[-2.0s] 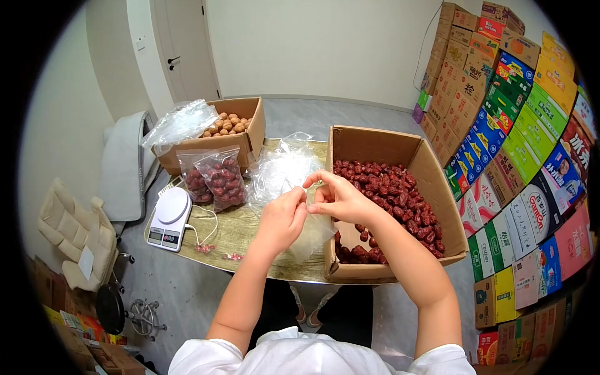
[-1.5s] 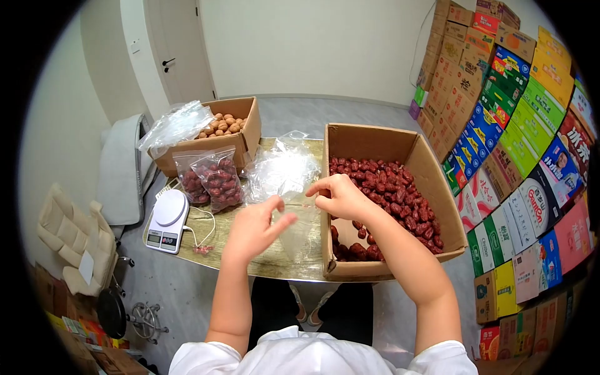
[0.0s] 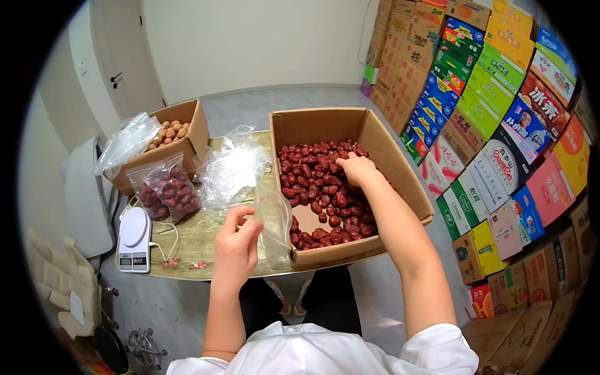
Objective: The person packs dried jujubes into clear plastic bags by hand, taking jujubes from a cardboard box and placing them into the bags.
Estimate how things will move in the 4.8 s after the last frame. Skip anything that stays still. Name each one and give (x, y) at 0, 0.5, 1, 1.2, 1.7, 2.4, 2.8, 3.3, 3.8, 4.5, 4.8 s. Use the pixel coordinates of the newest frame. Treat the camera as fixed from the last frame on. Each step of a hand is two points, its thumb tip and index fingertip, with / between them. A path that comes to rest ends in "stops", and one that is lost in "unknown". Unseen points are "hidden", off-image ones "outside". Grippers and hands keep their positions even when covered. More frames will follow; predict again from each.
clear plastic zip bag: (272, 223) (261, 219) (259, 221) (262, 221) (262, 228) (262, 223) (254, 224) (237, 215) (240, 224) (255, 227) (260, 221)
cardboard box of red jujubes: (342, 187) (342, 187) (342, 187) (342, 187) (342, 187) (344, 186) (343, 180) (315, 171) (328, 176) (341, 185) (341, 185)
left hand: (254, 230)/(257, 227) (239, 222)/(242, 217) (240, 217)/(243, 214) (241, 215)/(244, 212) (242, 218)/(245, 213) (242, 218)/(246, 211) (234, 218)/(236, 213) (225, 220)/(225, 217) (223, 221)/(223, 218) (234, 207)/(235, 205) (241, 209)/(243, 208)
right hand: (349, 171)/(338, 165) (344, 162)/(338, 160) (344, 180)/(329, 172) (340, 176)/(329, 168) (259, 187)/(251, 171) (400, 179)/(409, 160) (406, 174)/(409, 159) (384, 120)/(381, 113) (402, 146)/(403, 136) (371, 158)/(373, 142) (300, 196)/(289, 188)

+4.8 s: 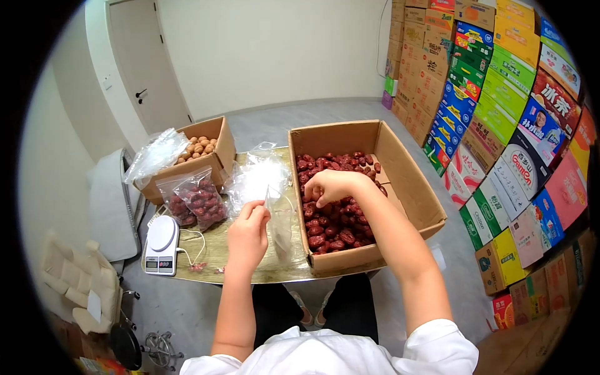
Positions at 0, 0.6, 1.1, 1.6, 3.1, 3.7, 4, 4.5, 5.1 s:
clear plastic zip bag: (281, 228) (286, 233) (290, 229) (290, 232) (291, 233) (294, 230) (295, 224) (285, 231) (277, 230)
handful of red jujubes: hidden (315, 198) (318, 177) (284, 227) hidden hidden hidden hidden hidden
handful of red jujubes: hidden hidden hidden hidden hidden (323, 183) (299, 182) hidden hidden
left hand: (265, 217)/(266, 217) (272, 223)/(274, 220) (275, 221)/(276, 218) (272, 220)/(273, 216) (277, 225)/(278, 223) (279, 223)/(280, 221) (282, 221)/(283, 218) (264, 211)/(266, 206) (257, 216)/(258, 215)
right hand: (320, 207)/(310, 199) (321, 204)/(308, 201) (317, 185)/(315, 173) (301, 197)/(293, 189) (331, 220)/(321, 208) (325, 191)/(323, 183) (300, 190)/(298, 179) (292, 201)/(290, 194) (324, 224)/(306, 215)

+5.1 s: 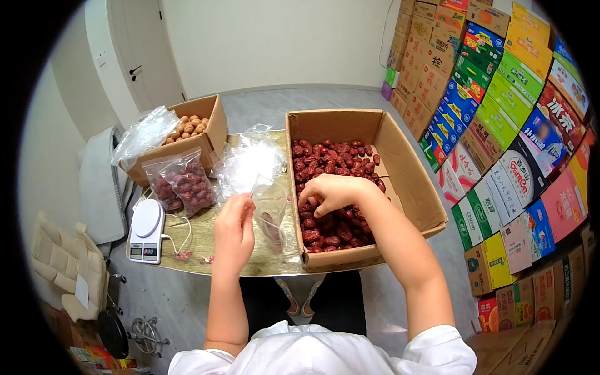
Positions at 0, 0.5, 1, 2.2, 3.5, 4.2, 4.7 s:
clear plastic zip bag: (270, 223) (272, 223) (274, 224) (281, 225) (277, 223) (278, 224) (282, 226)
handful of red jujubes: hidden hidden hidden (311, 176) (320, 196) (316, 197) (293, 183)
left hand: (248, 207)/(249, 206) (250, 214)/(251, 210) (253, 213)/(255, 212) (266, 217)/(266, 214) (258, 213)/(260, 211) (262, 215)/(263, 211) (268, 214)/(268, 210)
right hand: (319, 217)/(300, 206) (322, 228)/(309, 219) (328, 193)/(318, 182) (317, 184)/(313, 175) (328, 211)/(315, 195) (325, 208)/(314, 198) (300, 198)/(290, 185)

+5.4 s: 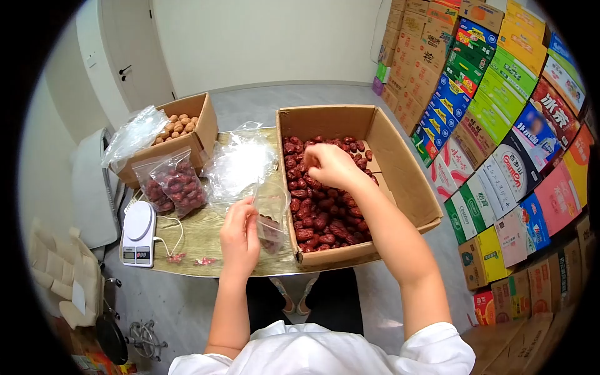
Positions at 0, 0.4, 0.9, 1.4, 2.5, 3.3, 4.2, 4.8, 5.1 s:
handful of red jujubes: hidden hidden hidden hidden hidden hidden (319, 161) (279, 190) hidden
right hand: (313, 171)/(310, 165) (330, 204)/(324, 192) (329, 207)/(327, 194) (297, 189)/(288, 174) (328, 183)/(329, 168) (327, 193)/(322, 174) (310, 174)/(312, 167) (278, 193)/(267, 175) (306, 158)/(307, 151)

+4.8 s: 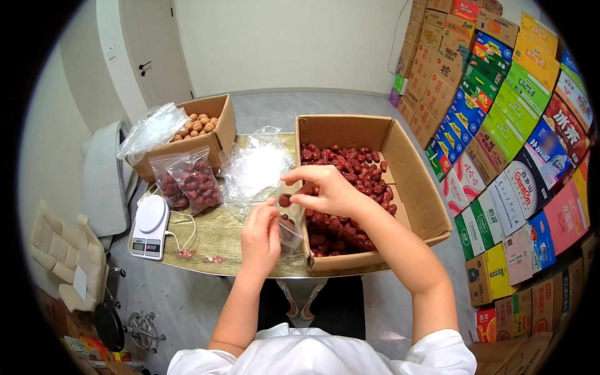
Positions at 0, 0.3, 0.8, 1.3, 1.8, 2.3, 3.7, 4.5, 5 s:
right hand: (295, 197)/(286, 180) (323, 166)/(324, 159) (328, 194)/(327, 174) (329, 200)/(321, 181) (331, 194)/(324, 176) (295, 197)/(290, 173) (344, 230)/(332, 221) (344, 226)/(337, 216) (342, 212)/(323, 198)

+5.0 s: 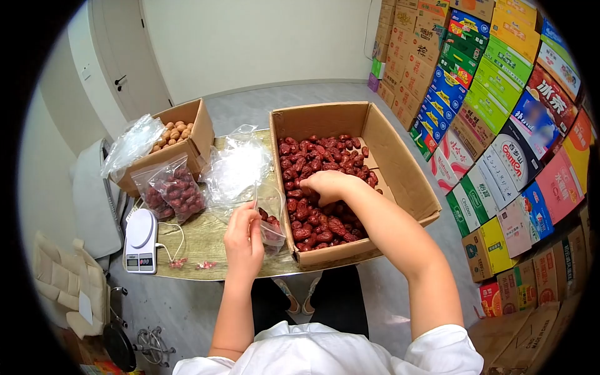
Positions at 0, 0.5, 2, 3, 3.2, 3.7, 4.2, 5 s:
handful of red jujubes: hidden hidden (297, 160) (292, 148) (270, 159) (264, 194) hidden hidden
left hand: (254, 219)/(256, 216) (253, 219)/(255, 216) (260, 233)/(263, 226) (268, 229)/(268, 223) (273, 229)/(274, 223) (280, 232)/(281, 226) (285, 238)/(285, 232) (270, 237)/(272, 231)
right hand: (325, 203)/(305, 190) (316, 191)/(307, 180) (295, 170)/(292, 157) (291, 158)/(287, 147) (276, 170)/(263, 155) (282, 199)/(257, 193) (291, 164)/(287, 157) (298, 195)/(285, 179)

